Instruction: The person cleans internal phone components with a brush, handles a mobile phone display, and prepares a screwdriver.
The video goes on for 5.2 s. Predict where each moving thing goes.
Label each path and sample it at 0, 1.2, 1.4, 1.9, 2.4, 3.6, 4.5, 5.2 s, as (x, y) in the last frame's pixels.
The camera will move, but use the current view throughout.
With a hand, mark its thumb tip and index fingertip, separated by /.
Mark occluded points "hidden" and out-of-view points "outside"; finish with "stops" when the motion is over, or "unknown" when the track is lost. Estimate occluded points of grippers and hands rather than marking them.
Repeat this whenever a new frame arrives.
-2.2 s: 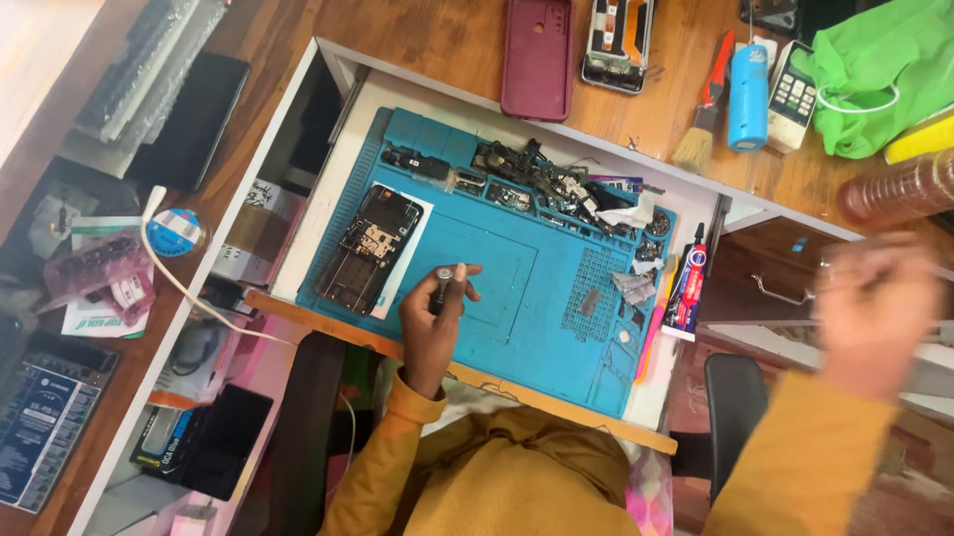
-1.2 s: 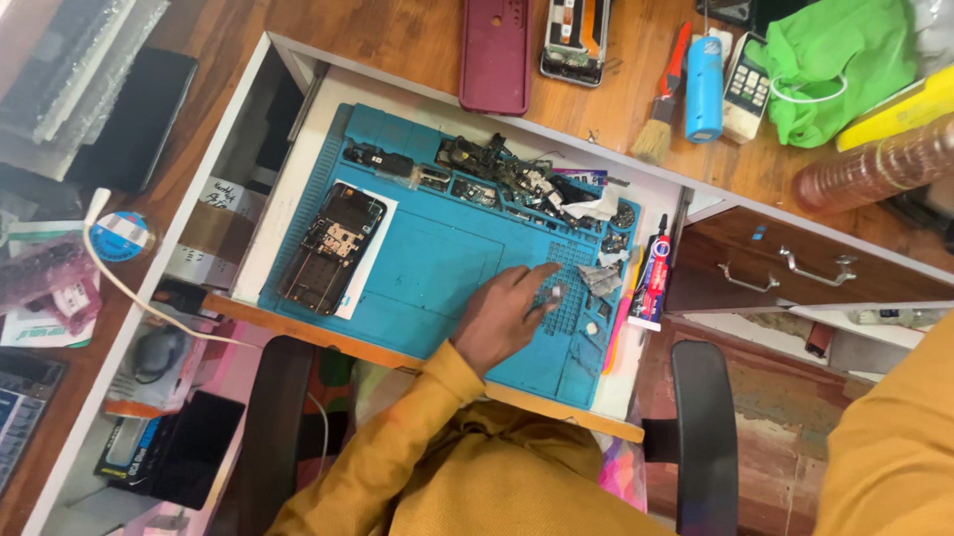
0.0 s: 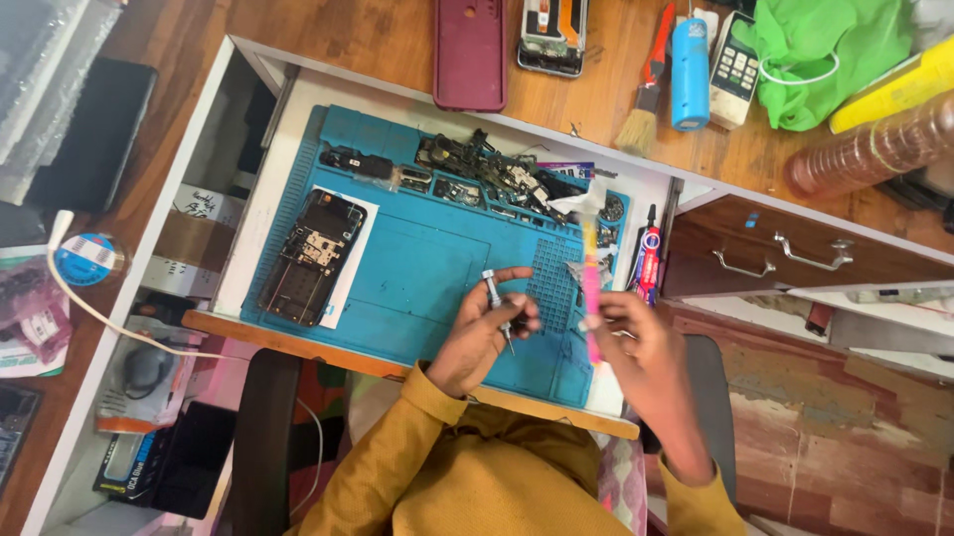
red-handled paintbrush: (650, 83) (642, 116) (721, 152) (639, 316) (581, 338) (556, 332) (578, 328) (596, 318)
yellow and pink toothbrush: (590, 286) (538, 288) (580, 264) (602, 255) (545, 231) (472, 310) (474, 314) (483, 334)
small precision screwdriver: (496, 305) (518, 301) (521, 290) (528, 263) (536, 238) (457, 319) (457, 323) (455, 352)
left hand: (520, 299)/(527, 275) (548, 314)/(539, 292) (574, 288)/(577, 266) (587, 269)/(594, 253) (561, 247)/(555, 220) (493, 310)/(493, 304) (500, 320)/(500, 312) (538, 359)/(537, 331)
right hand: (591, 325)/(596, 305) (627, 144)/(642, 136) (718, 183)/(709, 168) (608, 334)/(618, 328) (579, 354)/(596, 350) (562, 357)/(588, 345) (568, 349)/(577, 344) (569, 344)/(551, 339)

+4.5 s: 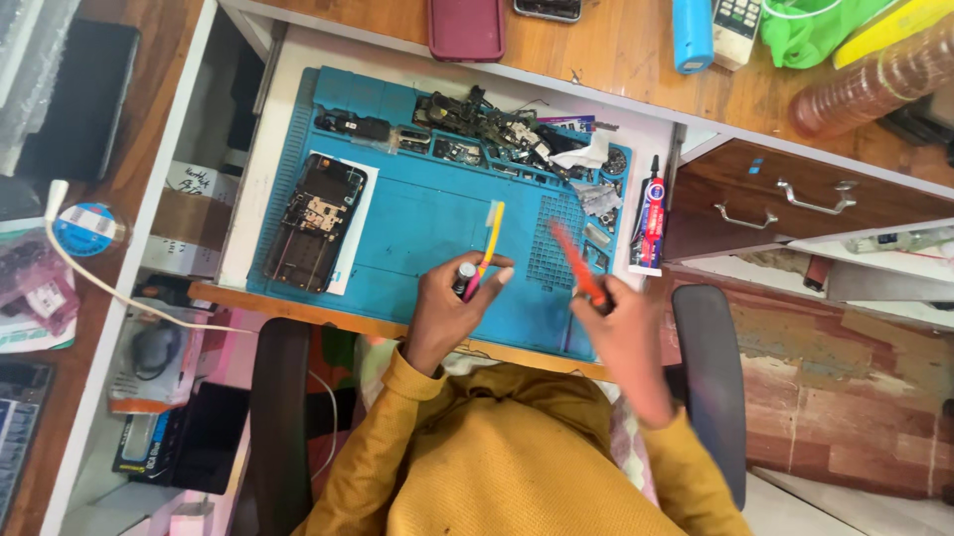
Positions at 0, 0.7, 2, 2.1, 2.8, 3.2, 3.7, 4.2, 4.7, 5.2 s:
red-handled paintbrush: (586, 280) (611, 263) (748, 212) (751, 205) (490, 204) (491, 173) (430, 178) (356, 188) (405, 199) (567, 162)
yellow and pink toothbrush: (480, 270) (493, 283) (404, 273) (394, 274) (311, 277) (300, 280) (302, 270) (283, 258) (271, 243) (346, 251)
small precision screwdriver: (464, 278) (465, 302) (388, 274) (378, 276) (292, 284) (281, 289) (283, 276) (263, 263) (260, 245) (339, 275)
left hand: (508, 274)/(507, 266) (550, 306)/(549, 277) (430, 249)/(439, 254) (419, 250)/(426, 254) (326, 248)/(346, 251) (310, 255)/(334, 254) (314, 244)/(332, 247) (291, 231)/(307, 236) (311, 230)/(270, 209) (359, 255)/(349, 248)
right hand: (576, 302)/(585, 298) (581, 291)/(562, 288) (718, 241)/(732, 233) (727, 225)/(744, 221) (485, 207)/(475, 195) (493, 202)/(486, 199) (421, 198)/(428, 202) (354, 221)/(349, 219) (395, 216)/(388, 215) (554, 157)/(549, 164)

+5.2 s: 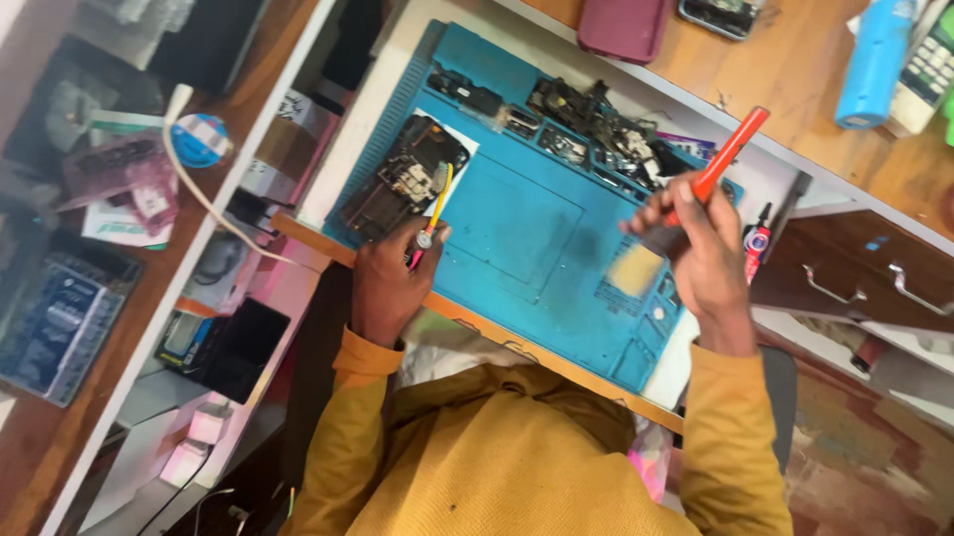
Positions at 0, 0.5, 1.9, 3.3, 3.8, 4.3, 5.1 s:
red-handled paintbrush: (690, 201) (622, 367) (480, 169) (485, 217) (516, 220) (589, 162) (611, 139)
yellow and pink toothbrush: (432, 226) (422, 231) (334, 231) (346, 227) stops
small precision screwdriver: (419, 249) (409, 238) (316, 233) (330, 230) stops
left hand: (445, 235)/(435, 224) (441, 229)/(430, 233) (345, 207)/(360, 203) (366, 201)/(379, 201) (372, 202)/(380, 203) stops
right hand: (679, 193)/(667, 197) (619, 373)/(616, 358) (454, 186)/(449, 170) (480, 223)/(485, 190) (512, 217)/(524, 205) (572, 163)/(581, 155) (600, 141)/(601, 137)

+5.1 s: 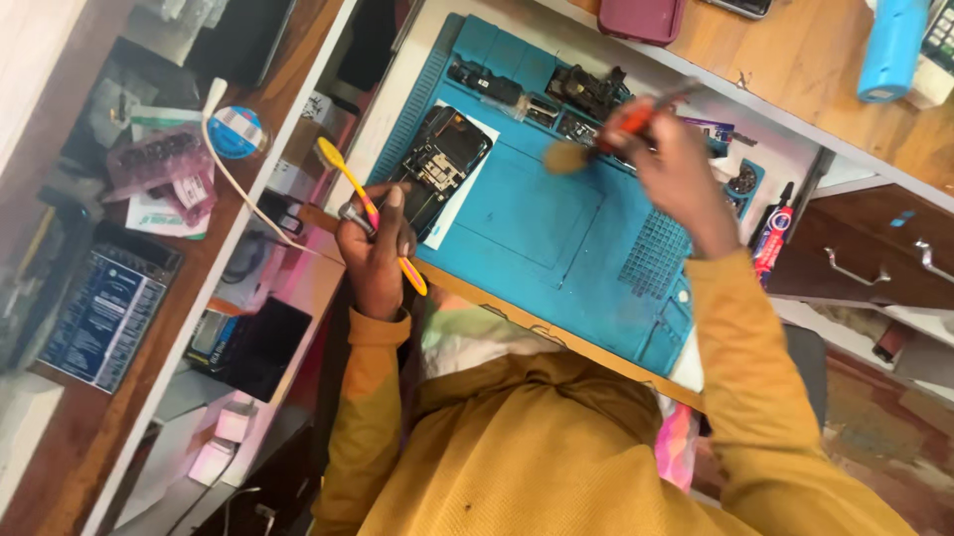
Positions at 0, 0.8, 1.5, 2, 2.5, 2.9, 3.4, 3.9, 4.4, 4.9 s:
red-handled paintbrush: (623, 127) (667, 180) (612, 234) (639, 275) (660, 263) (699, 237) (812, 211) (779, 221) (688, 272) (562, 256)
right hand: (613, 129)/(613, 125) (655, 179)/(651, 177) (606, 228)/(602, 225) (613, 271)/(617, 274) (644, 256)/(637, 259) (693, 229)/(683, 227) (835, 209)/(822, 203) (784, 218)/(765, 219) (691, 259)/(683, 265) (572, 259)/(565, 245)

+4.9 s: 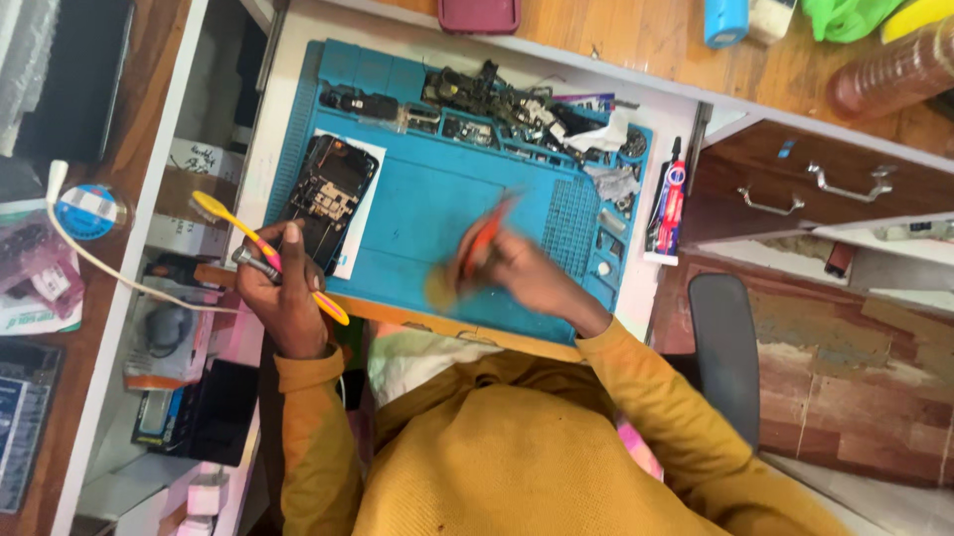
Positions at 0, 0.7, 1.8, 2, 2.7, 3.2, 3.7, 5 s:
red-handled paintbrush: (474, 253) (576, 294) (641, 266) (632, 285) (650, 246) (687, 267) (741, 249) (630, 298)
yellow and pink toothbrush: (271, 255) (272, 258) (281, 250) (286, 249) (297, 248) stops
small precision screwdriver: (256, 265) (259, 269) (270, 260) (274, 257) (284, 254) (287, 253) stops
left hand: (292, 229)/(297, 231) (292, 232)/(296, 235) (305, 226)/(306, 229) (309, 224)/(311, 227) (322, 227)/(318, 229) stops
right hand: (482, 255)/(475, 241) (573, 313)/(574, 301) (662, 300)/(648, 275) (635, 301)/(617, 290) (638, 253)/(622, 254) (682, 275)/(680, 274) (729, 247)/(713, 240) (643, 315)/(625, 308)

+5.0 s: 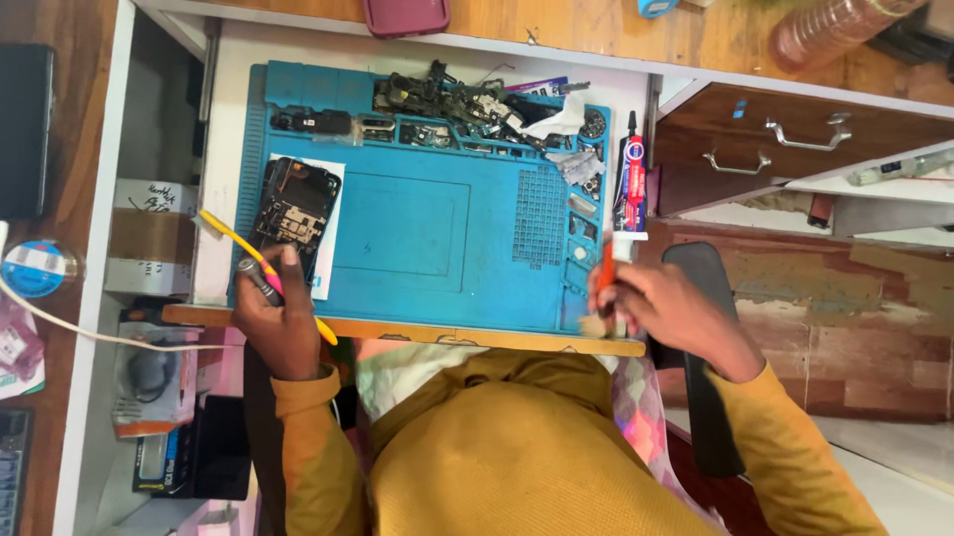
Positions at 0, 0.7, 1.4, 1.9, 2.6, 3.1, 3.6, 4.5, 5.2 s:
red-handled paintbrush: (604, 280) (554, 236) (512, 274) (590, 301) (574, 282) (512, 180) (495, 284) (639, 273) (768, 242)
right hand: (618, 295)/(600, 290) (554, 252)/(540, 242) (504, 292)/(510, 282) (582, 314)/(596, 303) (583, 295)/(563, 297) (515, 187)/(495, 178) (487, 293)/(488, 293) (636, 271)/(628, 281) (760, 236)/(755, 240)

